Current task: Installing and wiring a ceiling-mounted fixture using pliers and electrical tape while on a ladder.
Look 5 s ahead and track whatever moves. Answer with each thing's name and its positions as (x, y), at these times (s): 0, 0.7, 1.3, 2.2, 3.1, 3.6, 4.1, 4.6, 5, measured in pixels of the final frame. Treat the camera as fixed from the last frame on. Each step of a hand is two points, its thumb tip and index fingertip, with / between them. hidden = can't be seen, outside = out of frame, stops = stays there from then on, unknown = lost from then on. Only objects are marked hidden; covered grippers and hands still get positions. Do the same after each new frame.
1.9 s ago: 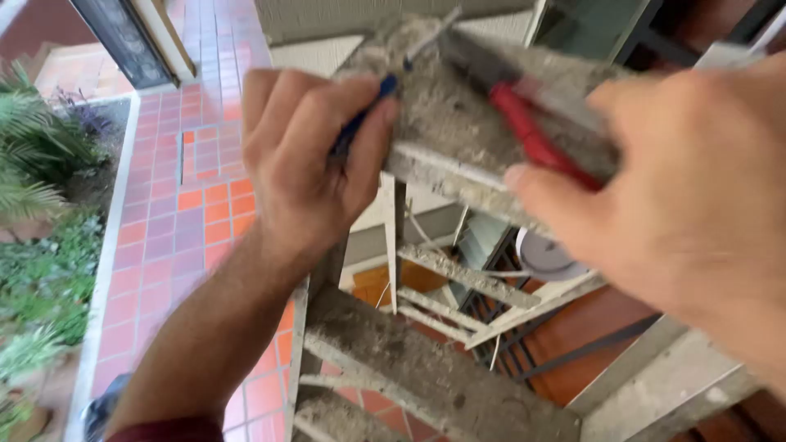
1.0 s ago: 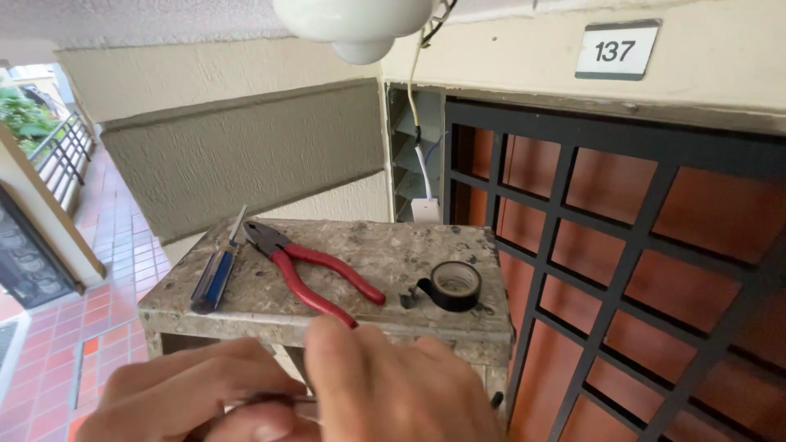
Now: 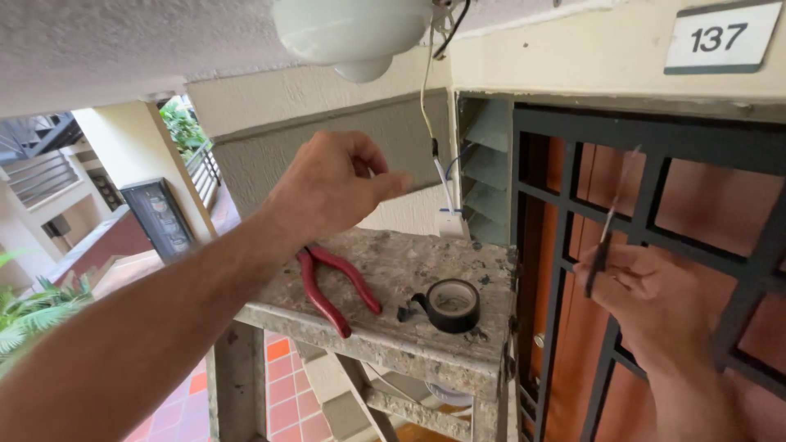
black-handled scissors: (607, 236) (532, 209) (477, 182) (474, 177) (482, 194) (532, 253) (435, 260) stops
white and blue LED driver with leads: (451, 223) (447, 220) (444, 219) (442, 217) (440, 216) (436, 216) (435, 215) (430, 205) (427, 202)
cream electrical wire: (424, 96) (421, 90) (415, 92) (414, 91) (415, 91) (414, 123) (416, 94) (419, 86) (418, 84)
left hand: (411, 180)/(385, 187) (463, 165)/(454, 156) (461, 160)/(459, 159) (457, 162)/(459, 158) (455, 153)/(461, 161) (461, 151)/(451, 161) (452, 153)/(452, 158) (454, 157)/(455, 160) (465, 154)/(468, 158)
right hand: (583, 273)/(584, 258) (522, 241)/(524, 216) (481, 213)/(474, 188) (478, 215)/(484, 198) (474, 215)/(475, 182) (549, 269)/(557, 241) (468, 271)/(464, 270) (467, 151)/(470, 152) (481, 151)/(492, 160)

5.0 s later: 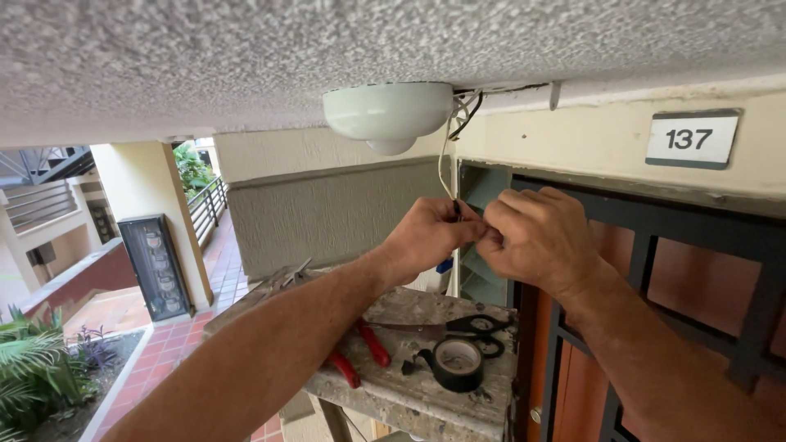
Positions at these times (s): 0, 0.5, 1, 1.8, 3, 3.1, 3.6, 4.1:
blue-handled screwdriver: (292, 275) (292, 275) (292, 275) (292, 275) (226, 355) (231, 351) (298, 376) (298, 376)
red-handled pliers: (357, 350) (357, 350) (357, 350) (357, 350) (327, 327) (391, 324) (549, 212) (541, 196)
white and blue LED driver with leads: (442, 268) (426, 278) (416, 278) (463, 287) (460, 295) stops
cream electrical wire: (441, 162) (443, 165) (433, 169) (446, 200) (444, 186) stops
left hand: (480, 225)/(482, 229) (477, 221)/(478, 224) (453, 221)/(449, 231) (449, 234)/(455, 214) (301, 311)/(300, 297) (306, 299)/(297, 286) (416, 212)/(416, 205) (425, 201)/(426, 188)
right hand: (496, 224)/(507, 233) (492, 225)/(502, 229) (549, 266)/(555, 264) (454, 282)/(467, 271) (333, 369)/(365, 411) (405, 400)/(404, 424) (564, 255)/(584, 256) (553, 223)/(567, 221)

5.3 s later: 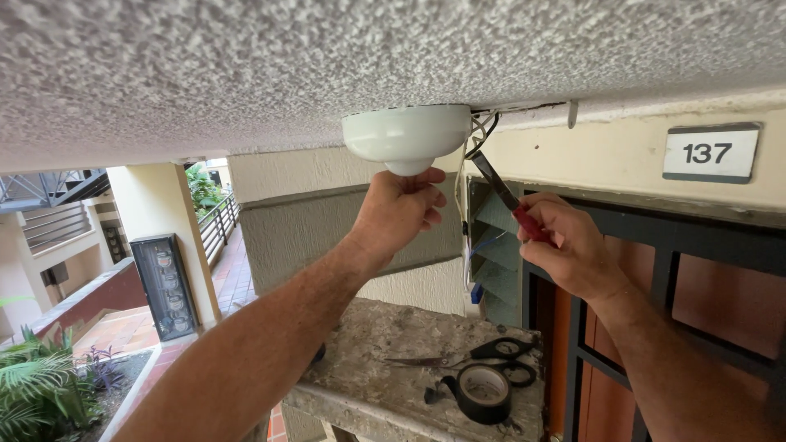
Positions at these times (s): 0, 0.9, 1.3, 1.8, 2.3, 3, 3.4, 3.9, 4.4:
red-handled pliers: (513, 206) (500, 201) (504, 208) (506, 214) (502, 235) (513, 223) (536, 196) (528, 213) (551, 215)
left hand: (432, 192)/(442, 181) (434, 196)/(449, 160) (439, 200)/(459, 156) (436, 199)/(465, 160) (426, 204)/(454, 162) (422, 223)/(436, 186) (452, 220)/(452, 216) (477, 155)/(479, 164) (482, 144)/(481, 142)
right hand: (524, 247)/(520, 239) (507, 246)/(503, 242) (508, 253)/(501, 249) (497, 237)/(497, 228) (488, 271)/(478, 277) (504, 263)/(496, 239) (548, 222)/(572, 159) (545, 237)/(563, 180) (566, 226)/(579, 235)

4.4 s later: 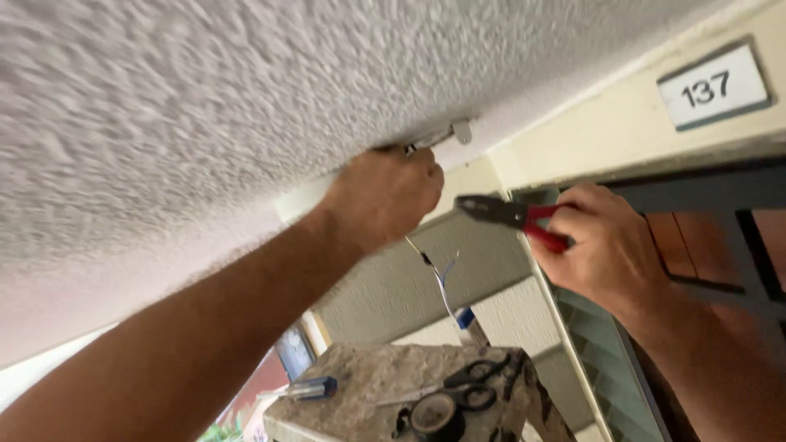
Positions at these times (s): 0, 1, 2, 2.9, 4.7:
red-handled pliers: (522, 219) (496, 223) (507, 246) (492, 240) (416, 314)
left hand: (414, 181)/(415, 179) (425, 186)/(425, 191) (425, 195)/(425, 201) (425, 190)/(425, 197) (387, 254)/(406, 239)
right hand: (532, 226)/(549, 231) (511, 245)/(527, 244) (519, 282)/(534, 270) (502, 285)/(512, 269) (424, 344)/(441, 334)

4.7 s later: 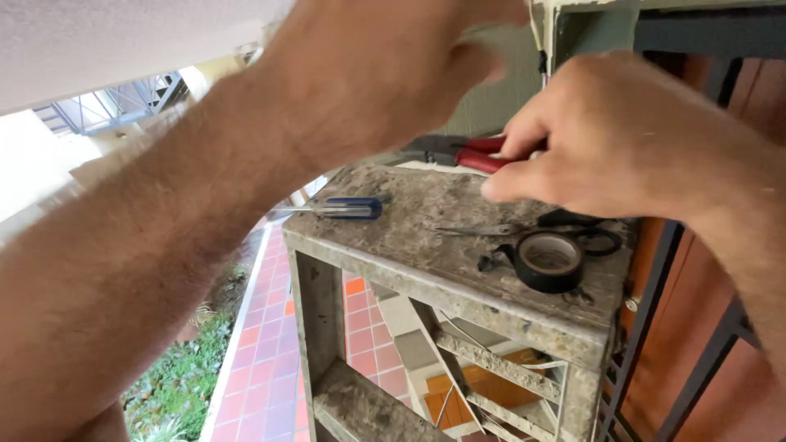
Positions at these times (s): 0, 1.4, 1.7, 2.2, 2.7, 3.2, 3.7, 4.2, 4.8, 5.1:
red-handled pliers: (473, 152) (457, 208) stops
white and blue LED driver with leads: hidden (584, 151) (577, 130) (573, 132) (581, 122) (573, 119) (578, 115) (607, 67) (593, 85) (585, 85)
cream electrical wire: (536, 27) outside outside outside outside outside outside outside outside outside
left hand: (475, 45)/(510, 22) outside outside outside outside outside outside outside outside outside
right hand: (492, 195)/(510, 184) (590, 26)/(584, 45) outside/(564, 22) outside outside outside outside (581, 65)/(596, 18) (595, 3)/outside outside

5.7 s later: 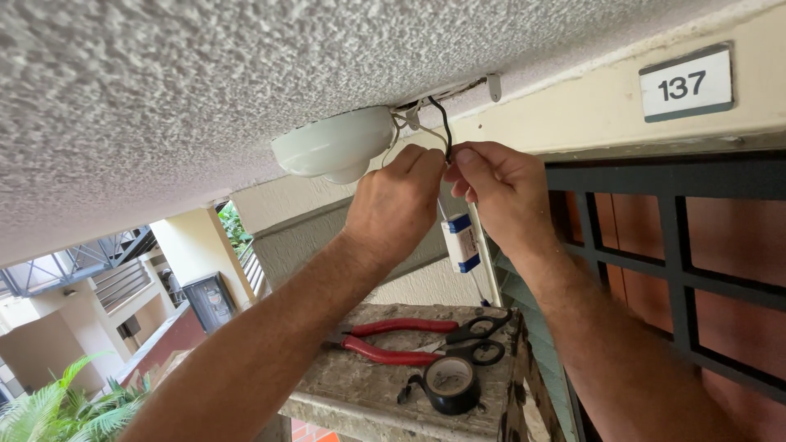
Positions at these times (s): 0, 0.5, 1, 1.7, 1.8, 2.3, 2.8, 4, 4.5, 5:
white and blue LED driver with leads: (461, 243) (458, 247) (462, 252) (478, 268) (486, 270) (495, 252) (507, 229) (476, 171) (482, 177) hidden
round white LED panel light: hidden hidden hidden hidden hidden hidden hidden (550, 363) (544, 371) (553, 378)
left hand: (427, 167)/(434, 176) (431, 170)/(435, 166) (436, 168)/(444, 161) (438, 179)/(438, 151) (441, 179)/(440, 143) (434, 167)/(447, 132) (432, 166)/(444, 148) (420, 169)/(430, 144) (424, 169)/(436, 157) (420, 167)/(428, 168)
right hand: (465, 155)/(446, 157) (455, 157)/(440, 163) (447, 159)/(437, 165) (439, 201)/(442, 183) (449, 192)/(447, 181) (467, 161)/(467, 152) (452, 143)/(448, 141) (456, 150)/(443, 149) (458, 157)/(450, 157) (454, 163)/(447, 163)

